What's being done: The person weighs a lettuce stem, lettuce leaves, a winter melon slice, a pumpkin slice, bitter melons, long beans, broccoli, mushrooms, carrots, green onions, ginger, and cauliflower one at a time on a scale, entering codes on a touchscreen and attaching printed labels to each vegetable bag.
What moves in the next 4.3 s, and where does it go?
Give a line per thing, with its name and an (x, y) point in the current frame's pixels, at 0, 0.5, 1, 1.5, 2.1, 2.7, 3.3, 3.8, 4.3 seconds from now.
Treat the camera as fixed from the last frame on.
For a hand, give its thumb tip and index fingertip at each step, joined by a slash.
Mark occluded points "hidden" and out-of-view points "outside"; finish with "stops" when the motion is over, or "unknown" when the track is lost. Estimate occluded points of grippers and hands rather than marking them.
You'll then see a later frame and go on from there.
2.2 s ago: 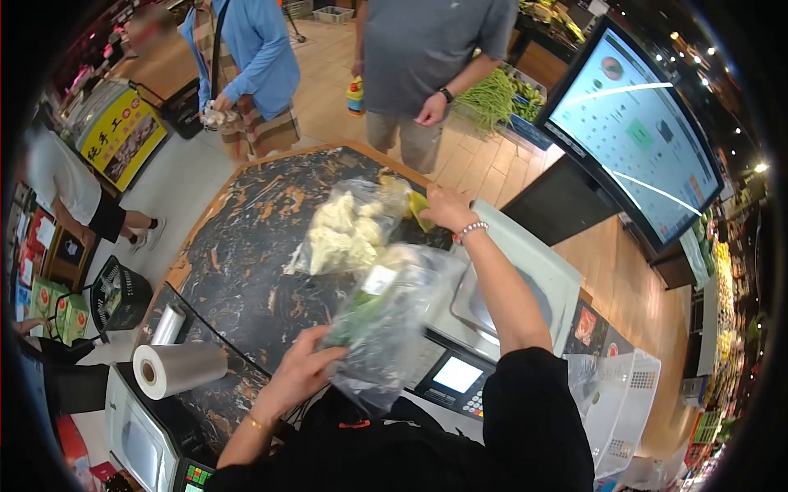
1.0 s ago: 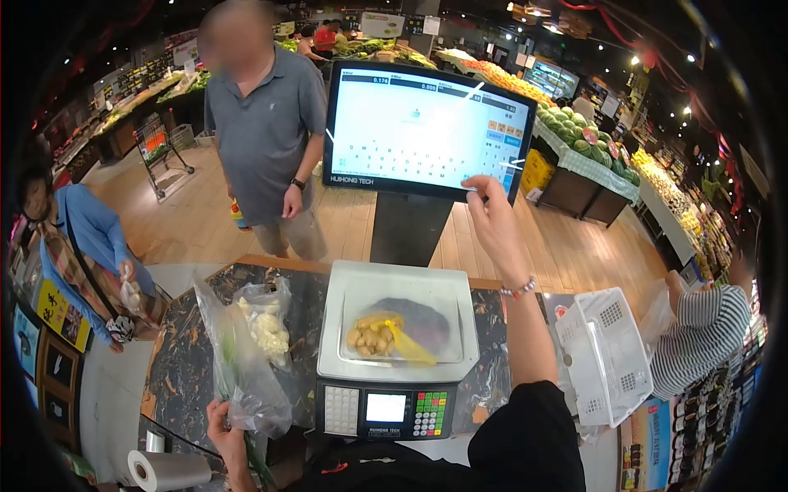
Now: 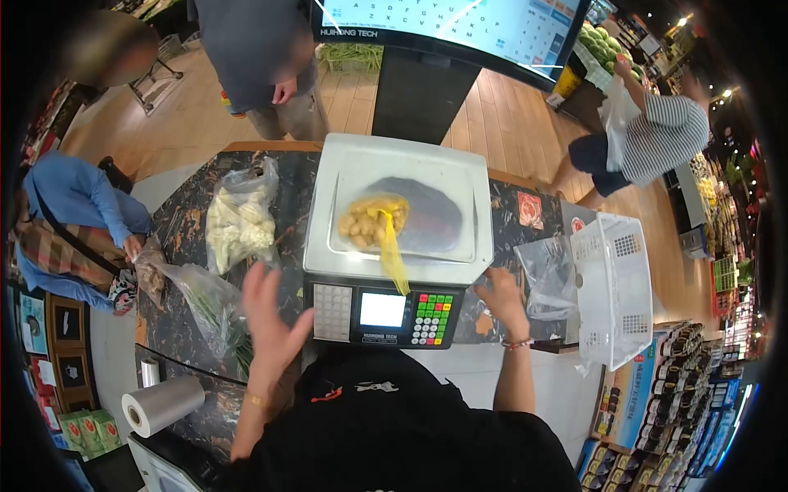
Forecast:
clear bag of green onions: (215, 310) (215, 310) (203, 311) (184, 273) (169, 290) (178, 293) (159, 304) (191, 304) (179, 314)
yellow mesh bag of ginger: (374, 221) (336, 291) (254, 353) (193, 310) (193, 344) (185, 265) (167, 278) (188, 283) (183, 286)
white printed price label: hidden hidden hidden (242, 266) (199, 244) (226, 268) (187, 240) (259, 289) (241, 287)
left hand: (307, 311)/(276, 271) (325, 304)/(321, 274) (241, 351)/(250, 343) (186, 321)/(185, 306) (185, 362)/(186, 348) (210, 287)/(207, 279) (133, 303)/(133, 299) (220, 331)/(223, 328) (222, 345)/(212, 332)
right hand: (480, 286)/(486, 276) (465, 282)/(472, 270) (249, 313)/(228, 292) (234, 284)/(214, 268) (189, 289)/(176, 261) (207, 314)/(198, 297) (174, 291)/(163, 269) (241, 317)/(226, 296) (226, 332)/(213, 314)

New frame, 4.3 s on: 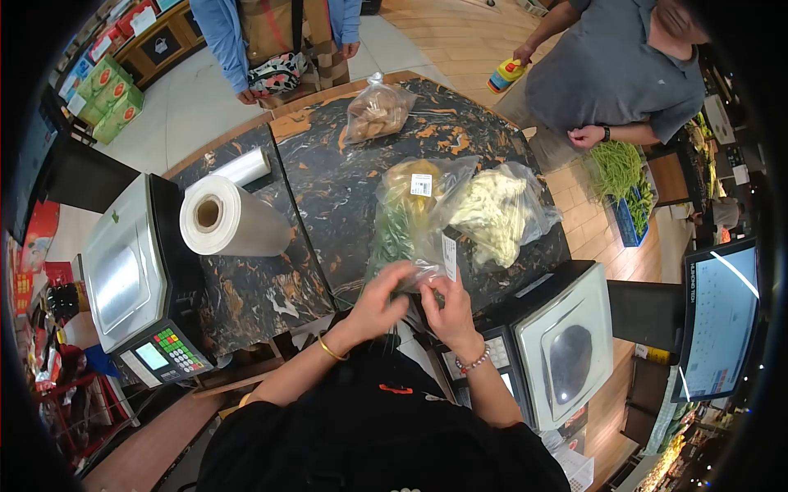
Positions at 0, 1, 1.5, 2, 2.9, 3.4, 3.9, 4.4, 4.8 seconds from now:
clear bag of green onions: (412, 221) (402, 211) (412, 210) (436, 181) (508, 175) (533, 192) (531, 208) stops
yellow mesh bag of ginger: (414, 184) (411, 191) (508, 159) stops
clear bag of cauliflower: (495, 213) (495, 213) (495, 213) (564, 218) (587, 370) (582, 365) (582, 365) (587, 377) (588, 381)
white printed price label: (449, 256) (379, 244) (489, 182) stops
left hand: (406, 293)/(414, 274) (373, 256)/(366, 254) (385, 272)/(388, 245) (403, 235)/(410, 209) (473, 201)/(488, 184) (480, 241)/(493, 218) (559, 434)/(607, 423) (617, 413)/(621, 416) (617, 417)/(623, 422)
right hand: (424, 290)/(433, 264) (390, 237)/(401, 238) (554, 197)/(578, 201) (611, 190)/(608, 195) (613, 436)/(617, 433) (727, 365)/(744, 355) (591, 446)/(597, 444) (528, 436)/(529, 436) (548, 444)/(552, 443)

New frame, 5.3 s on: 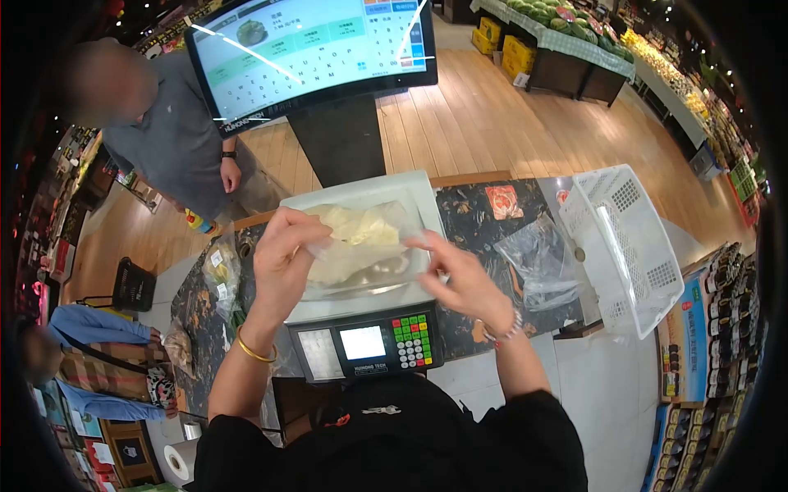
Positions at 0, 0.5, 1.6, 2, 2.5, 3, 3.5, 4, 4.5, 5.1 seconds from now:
clear bag of cauliflower: (357, 242) (276, 225) (281, 241) (287, 248) (264, 251) (206, 279) (192, 341) (189, 350) (175, 313) (175, 313)
clear bag of brown mushrooms: (180, 348) (180, 348) (180, 348) (180, 348) (180, 348) (180, 348) (179, 352) (165, 320) (351, 258) (351, 257)
white printed price label: (412, 236) (291, 151) (282, 235) (281, 255) (288, 269) (231, 293) hidden hidden hidden hidden
left hand: (316, 243)/(327, 232) (190, 182)/(191, 176) (308, 286)/(301, 272) (301, 293)/(307, 297) (294, 304)/(276, 292) (234, 309)/(229, 288) (228, 352)/(225, 343) (234, 371)/(223, 363) (218, 343)/(198, 329) (251, 355)/(239, 345)
right hand: (416, 282)/(413, 238) (342, 207)/(290, 162) (302, 265)/(279, 235) (294, 269)/(286, 250) (282, 256)/(277, 218) (226, 284)/(210, 237) (158, 344)/(160, 333) (149, 301)/(158, 300) (368, 227)/(378, 217) (388, 72)/(373, 48)

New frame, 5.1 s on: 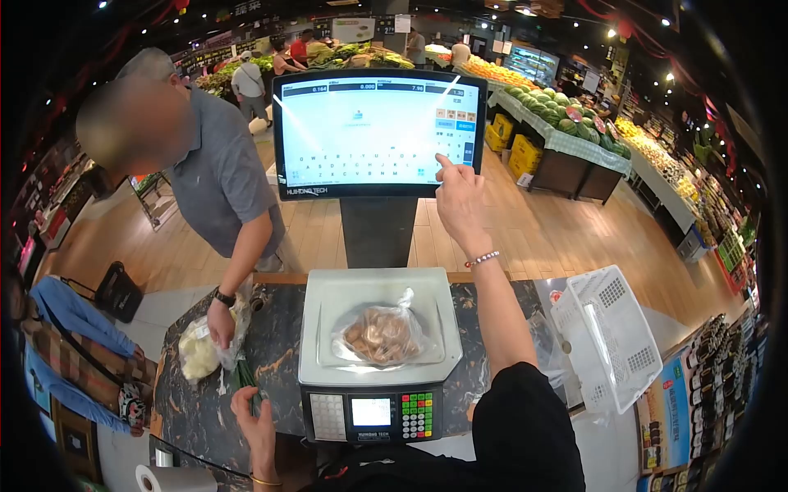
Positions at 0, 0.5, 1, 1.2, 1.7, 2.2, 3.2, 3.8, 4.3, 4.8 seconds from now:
clear bag of brown mushrooms: (382, 336) (382, 336) (382, 336) (382, 336) (382, 336) (380, 338) (188, 391) (168, 411) (168, 411) hidden
white printed price label: hidden hidden hidden hidden hidden (452, 390) (183, 386) hidden hidden hidden
left hand: (266, 406)/(256, 394) (276, 409)/(267, 397) (279, 407)/(271, 396) (274, 413)/(268, 404) (339, 338)/(330, 316) (402, 305)/(392, 311) (165, 393)/(165, 394) (126, 374)/(128, 374) unknown
right hand: (446, 186)/(439, 163) (454, 187)/(448, 163) (392, 182)/(386, 176) (363, 155)/(353, 145) (466, 328)/(471, 321) (453, 394)/(455, 389) (386, 343)/(389, 329) (397, 347)/(397, 334) (445, 374)/(448, 363) (480, 375)/(485, 366)

